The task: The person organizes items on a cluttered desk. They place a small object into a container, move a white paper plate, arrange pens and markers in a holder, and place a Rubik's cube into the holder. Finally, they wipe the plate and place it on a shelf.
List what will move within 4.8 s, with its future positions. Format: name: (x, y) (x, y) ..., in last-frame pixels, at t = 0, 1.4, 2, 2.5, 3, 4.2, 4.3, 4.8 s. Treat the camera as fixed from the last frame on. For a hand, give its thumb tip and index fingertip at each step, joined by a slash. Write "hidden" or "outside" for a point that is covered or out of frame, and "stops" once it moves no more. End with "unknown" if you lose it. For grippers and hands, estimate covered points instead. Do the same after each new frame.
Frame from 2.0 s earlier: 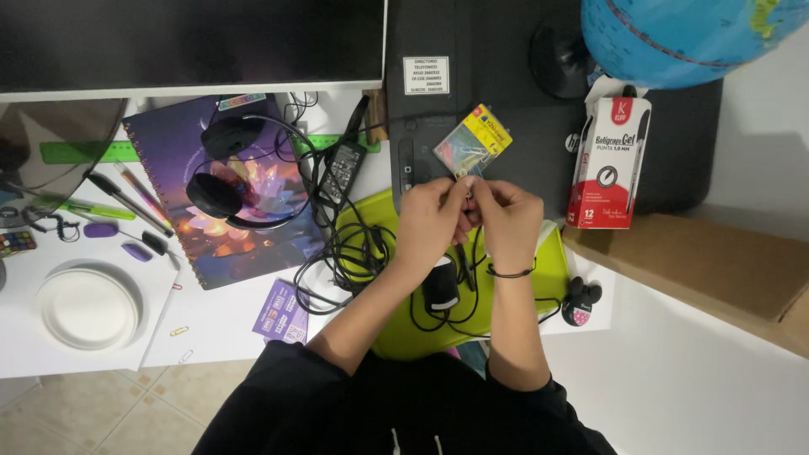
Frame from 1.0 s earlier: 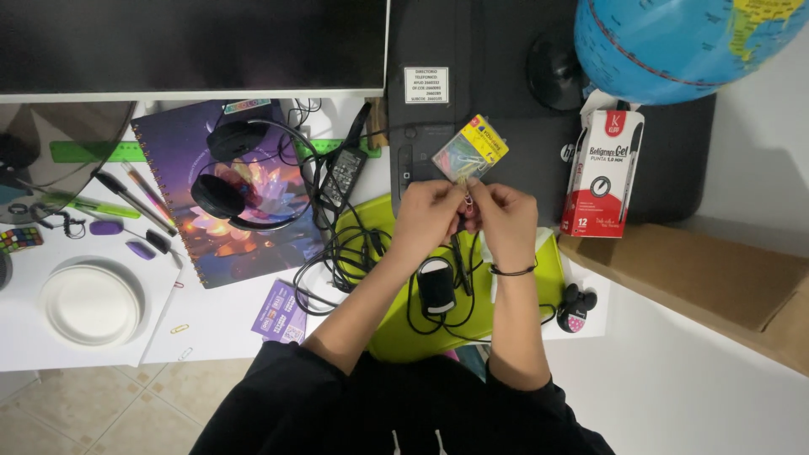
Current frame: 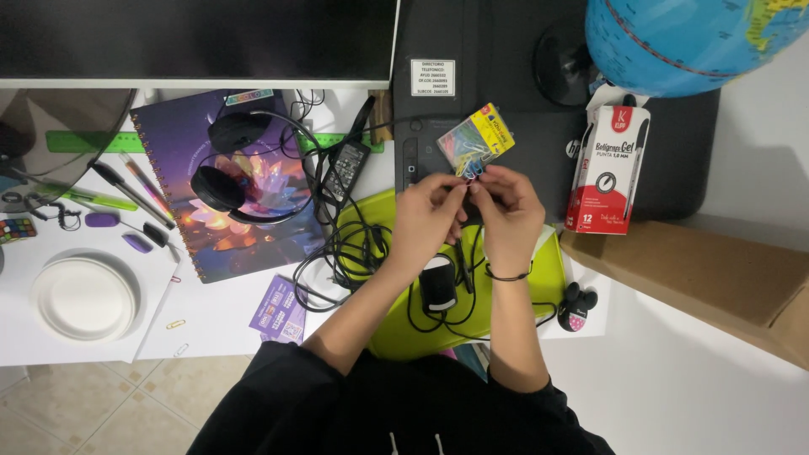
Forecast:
left hand: (463, 191)/(469, 186) (466, 177)/(444, 132) (455, 175)/(453, 132) (458, 175)/(451, 133) (450, 168)/(454, 134) (321, 289)/(321, 286) (304, 296)/(303, 291) (192, 312)/(192, 308)
right hand: (474, 186)/(489, 169) (489, 185)/(495, 158) (492, 181)/(498, 175) (474, 179)/(479, 162) (474, 167)/(480, 170) (374, 290)/(369, 286) (361, 293)/(354, 290) (257, 309)/(248, 313)

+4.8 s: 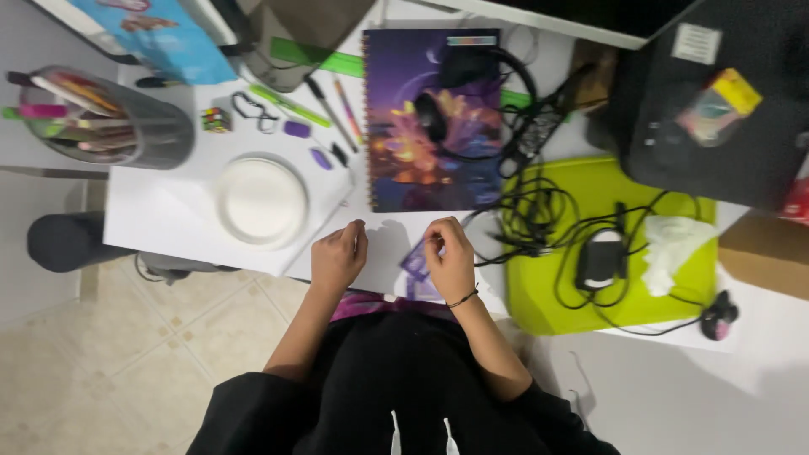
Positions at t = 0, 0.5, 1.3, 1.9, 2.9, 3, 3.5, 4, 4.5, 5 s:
yellow paper clip: (330, 245) (330, 245) (355, 236) hidden (358, 229) (360, 230) (367, 232) (375, 234) (471, 234) (572, 230)
red paper clip: (344, 203) (344, 203) (344, 203) (344, 206) (353, 226) hidden hidden hidden hidden hidden
left hand: (357, 233)/(360, 228) (302, 241)/(306, 238) (320, 270)/(321, 267) (325, 259)/(323, 257) (332, 212)/(343, 218) (324, 205)/(337, 209) (314, 210)/(323, 194) (375, 232)/(382, 224) (467, 237)/(483, 224) (574, 229)/(584, 213)
right hand: (432, 238)/(429, 239) (335, 253)/(333, 239) (357, 235)/(350, 226) (343, 206)/(350, 204) (339, 229)/(339, 223) (340, 221)/(336, 218) (354, 209)/(349, 194) (380, 228)/(381, 220) (472, 237)/(480, 235) (571, 238)/(578, 232)

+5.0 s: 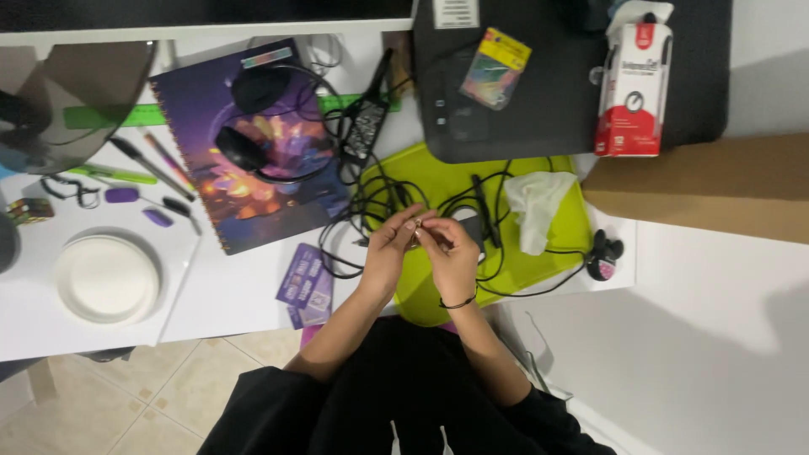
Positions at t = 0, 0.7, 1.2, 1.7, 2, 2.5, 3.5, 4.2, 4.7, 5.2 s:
yellow paper clip: (417, 224) (492, 109) (496, 102) (496, 94) (494, 94) hidden hidden hidden hidden hidden
left hand: (414, 224)/(423, 204) (471, 138)/(479, 93) (476, 121)/(491, 71) (474, 124)/(496, 69) (473, 126)/(497, 70) (475, 125)/(496, 73) (349, 238)/(349, 213) (145, 307)/(141, 291) (90, 305)/(81, 285) (116, 264)/(115, 243)
right hand: (418, 232)/(424, 224) (499, 102)/(506, 97) (500, 92)/(508, 87) (505, 83)/(520, 77) (506, 95)/(512, 87) (506, 81)/(510, 79) (383, 225)/(381, 205) (197, 283)/(188, 266) (159, 268)/(151, 259) (177, 217)/(172, 201)

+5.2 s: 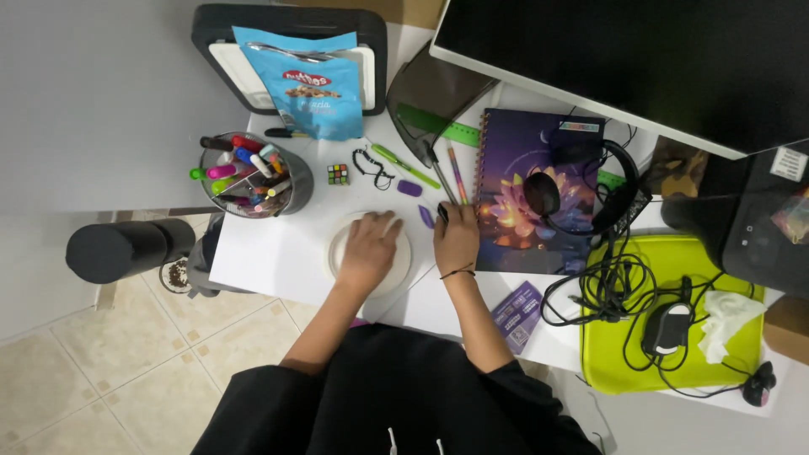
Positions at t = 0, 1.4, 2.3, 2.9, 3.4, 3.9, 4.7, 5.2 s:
purple pen cap: (426, 216) (339, 240) (246, 210) hidden hidden hidden hidden hidden
black pen cap: (442, 212) (346, 234) (287, 235) (267, 219) (269, 208) (272, 207) hidden hidden
left hand: (390, 241)/(400, 224) (334, 238)/(342, 222) (239, 215)/(240, 211) (258, 209)/(261, 207) (259, 221)/(262, 211) (256, 216)/(260, 209) (254, 221)/(261, 207) (258, 226)/(252, 222)
right hand: (440, 217)/(445, 202) (346, 241)/(354, 231) (293, 236)/(287, 219) (272, 225)/(274, 227) (275, 217)/(267, 222) (275, 216)/(278, 212) (326, 218)/(326, 212) (406, 207)/(412, 181)

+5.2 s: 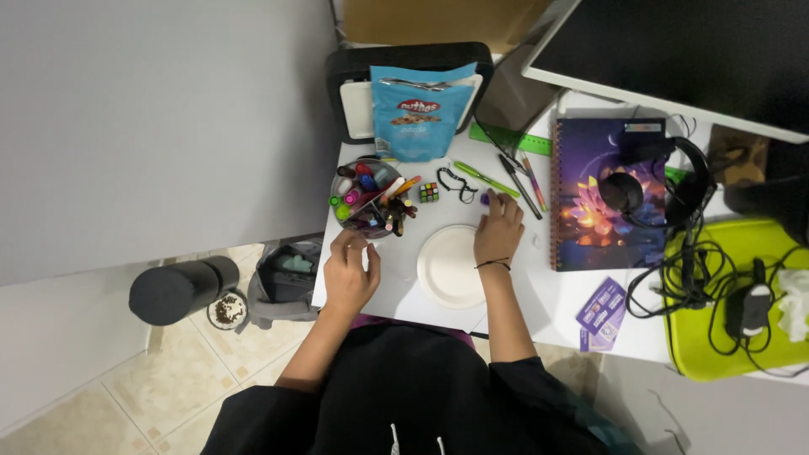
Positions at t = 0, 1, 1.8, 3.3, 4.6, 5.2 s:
purple oval eraser: (487, 198) (365, 226) (369, 212) stops
black pen: (520, 186) (520, 186) (520, 186) (463, 244) (386, 239) (374, 232)
left hand: (368, 248)/(365, 245) (352, 248)/(352, 229) (361, 245)/(370, 228) (458, 248)/(462, 229) (371, 240)/(365, 234) (373, 242)/(367, 237)
right hand: (485, 219)/(491, 194) (373, 235)/(370, 233) (372, 246)/(369, 230) (454, 249)/(454, 244) (386, 242)/(388, 235) (376, 235)/(380, 230)

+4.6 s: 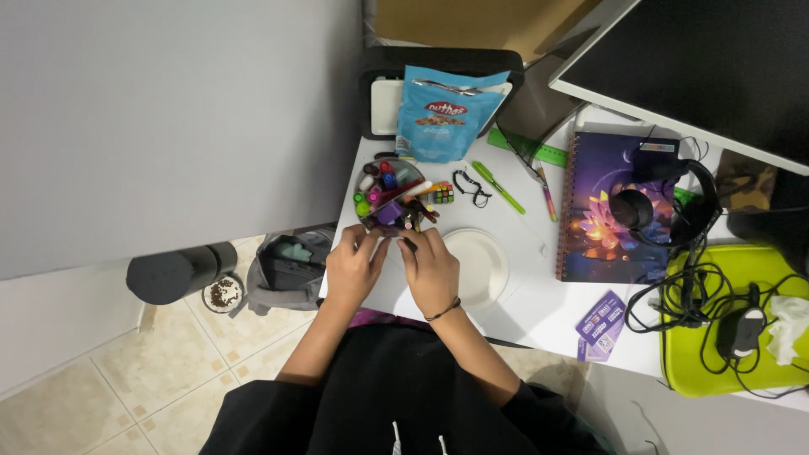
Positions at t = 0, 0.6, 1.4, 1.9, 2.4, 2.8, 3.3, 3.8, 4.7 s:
green highlighter pen: (498, 187) (498, 187) (498, 187) (486, 180) (478, 224) (434, 201) (390, 183) (384, 176) hidden
right hand: (401, 242)/(403, 235) (392, 234)/(396, 229) (470, 223)/(465, 219) (494, 193)/(496, 177) (477, 220)/(498, 198) (433, 199)/(486, 175) (397, 162)/(393, 154) (390, 182)/(387, 163) (529, 214)/(538, 208)

